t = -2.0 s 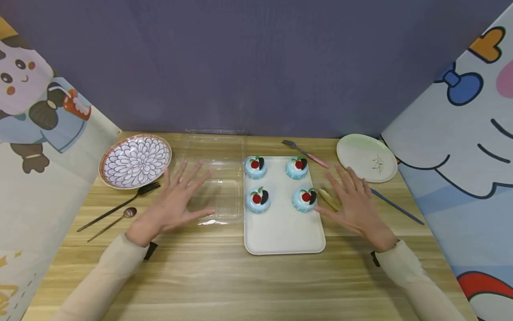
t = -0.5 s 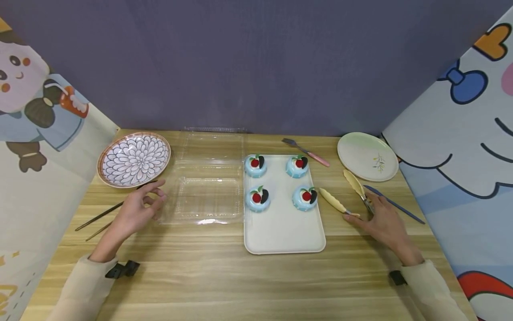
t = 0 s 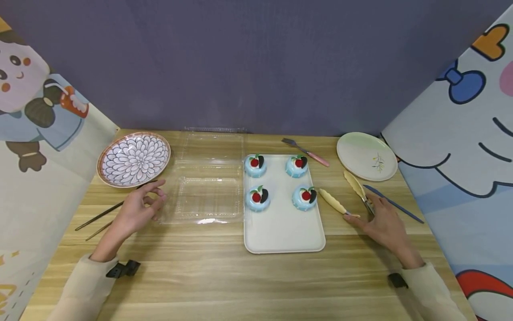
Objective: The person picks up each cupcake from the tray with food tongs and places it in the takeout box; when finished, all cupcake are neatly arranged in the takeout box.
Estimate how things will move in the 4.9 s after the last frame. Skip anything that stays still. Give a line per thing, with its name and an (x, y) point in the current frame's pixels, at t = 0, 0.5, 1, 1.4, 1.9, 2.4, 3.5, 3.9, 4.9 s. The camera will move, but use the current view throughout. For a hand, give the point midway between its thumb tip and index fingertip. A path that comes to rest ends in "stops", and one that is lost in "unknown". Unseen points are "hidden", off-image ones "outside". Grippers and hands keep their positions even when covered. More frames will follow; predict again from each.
yellow-tipped metal food tongs: (360, 209) (365, 206) (347, 213) (339, 212) (340, 208) (326, 194) (221, 183) (221, 183) (229, 182)
blue cupcake with cherry and cookie: (305, 198) (305, 198) (305, 198) (304, 197) (305, 192) (294, 175) (190, 184) stops
right hand: (361, 205) (367, 204) (350, 212) (343, 211) (345, 206) (335, 191) (221, 183) (220, 184) (226, 182)

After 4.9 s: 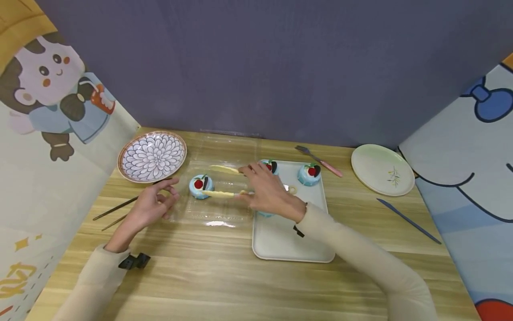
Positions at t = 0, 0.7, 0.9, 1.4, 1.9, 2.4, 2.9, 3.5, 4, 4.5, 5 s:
yellow-tipped metal food tongs: (242, 183) (326, 176) (345, 179) (342, 189) (339, 192) (337, 195) (336, 189) (280, 194) (248, 203) stops
blue cupcake with cherry and cookie: (309, 174) (309, 174) (309, 174) (309, 174) (306, 177) (305, 180) (299, 171) (241, 186) (214, 206) (210, 207) (210, 208)
right hand: (238, 184) (327, 174) (347, 179) (346, 188) (342, 192) (341, 195) (337, 188) (280, 195) (246, 203) (241, 203) (242, 205)

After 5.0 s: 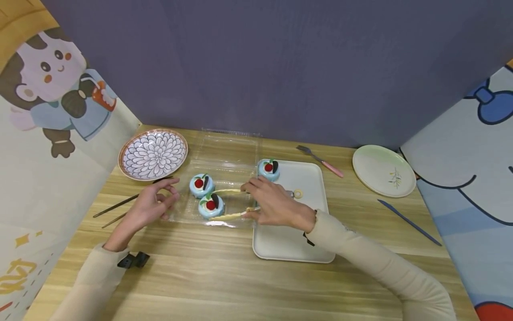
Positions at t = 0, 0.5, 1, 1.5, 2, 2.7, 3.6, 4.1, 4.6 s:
yellow-tipped metal food tongs: (246, 202) (251, 198) (290, 189) (315, 209) (306, 212) (312, 207) (320, 203) (320, 192) (281, 189)
blue cupcake with cherry and cookie: (268, 203) (268, 203) (268, 203) (268, 203) (268, 203) (275, 197) (284, 192) (281, 178) (241, 182)
right hand: (243, 204) (250, 199) (290, 190) (314, 209) (306, 213) (312, 208) (322, 204) (321, 194) (281, 190)

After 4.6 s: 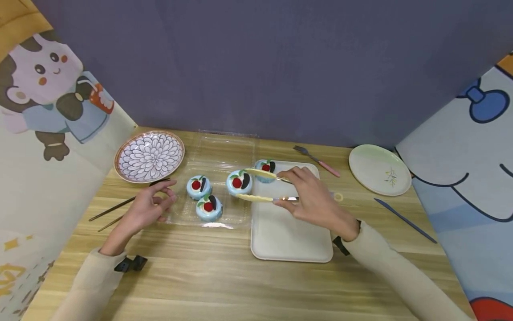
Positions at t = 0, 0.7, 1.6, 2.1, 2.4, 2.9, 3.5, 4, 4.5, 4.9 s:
yellow-tipped metal food tongs: (279, 189) (255, 187) (256, 188) (264, 185) (274, 180) (302, 173) (297, 179) (301, 184) (308, 195) (309, 195)
blue cupcake with cherry and cookie: (239, 183) (223, 187) stops
blue cupcake with cherry and cookie: (265, 169) (265, 169) (265, 169) (265, 169) (265, 169) (265, 169) (266, 171) (270, 176) (276, 186) (276, 187)
right hand: (278, 190) (253, 188) (254, 188) (265, 186) (275, 181) (303, 173) (298, 179) (303, 184) (309, 195) (310, 196)

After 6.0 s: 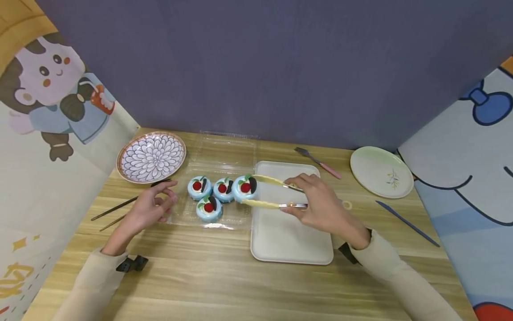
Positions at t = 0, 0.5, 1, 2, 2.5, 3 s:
yellow-tipped metal food tongs: (284, 195) (269, 203) (265, 202) (353, 201) (367, 218) (366, 219)
blue cupcake with cherry and cookie: (245, 188) (236, 208) stops
right hand: (285, 197) (270, 205) (264, 204) (355, 202) (371, 219) (370, 220)

